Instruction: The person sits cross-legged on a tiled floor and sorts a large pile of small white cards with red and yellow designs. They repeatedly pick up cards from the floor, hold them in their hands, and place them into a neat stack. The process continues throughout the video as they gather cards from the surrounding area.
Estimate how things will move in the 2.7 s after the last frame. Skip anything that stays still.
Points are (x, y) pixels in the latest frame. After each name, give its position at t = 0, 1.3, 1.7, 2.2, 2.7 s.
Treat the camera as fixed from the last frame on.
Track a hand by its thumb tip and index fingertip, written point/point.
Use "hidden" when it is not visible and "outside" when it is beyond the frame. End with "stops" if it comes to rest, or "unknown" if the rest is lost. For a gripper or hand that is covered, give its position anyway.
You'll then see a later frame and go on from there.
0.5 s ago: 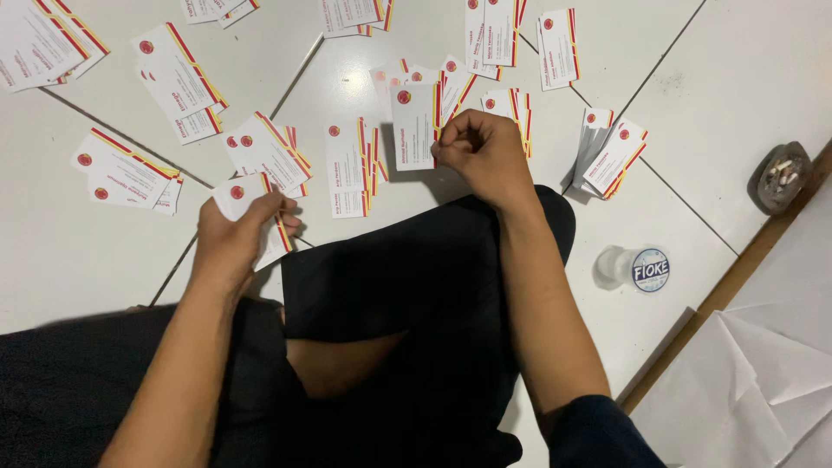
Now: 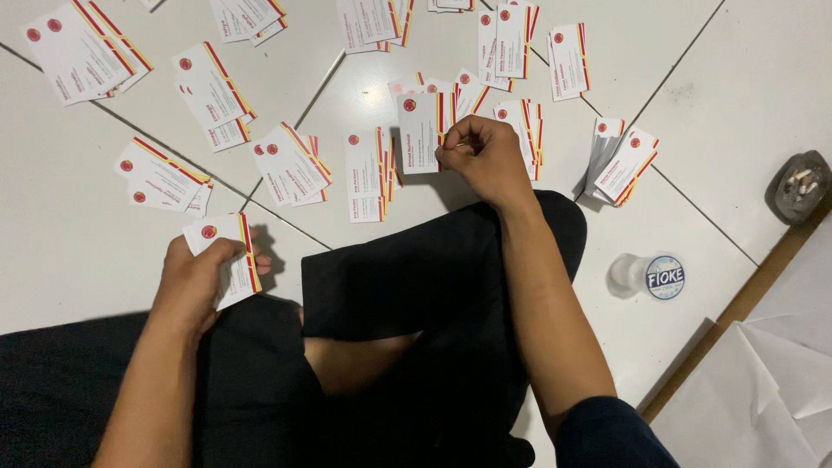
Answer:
single white card with red and yellow stripe: (420, 133) outside outside outside hidden
stack of white cards with red and yellow stripes: (224, 259) (265, 242) (268, 235) (269, 254) (273, 243)
left hand: (241, 252)/(251, 234) (268, 232)/(266, 218) (281, 219)/(277, 211) (269, 262)/(262, 235) (270, 248)/(254, 216)
right hand: (439, 152)/(450, 153) outside (285, 239)/(291, 204) (277, 244)/(280, 222) (303, 229)/(305, 199)

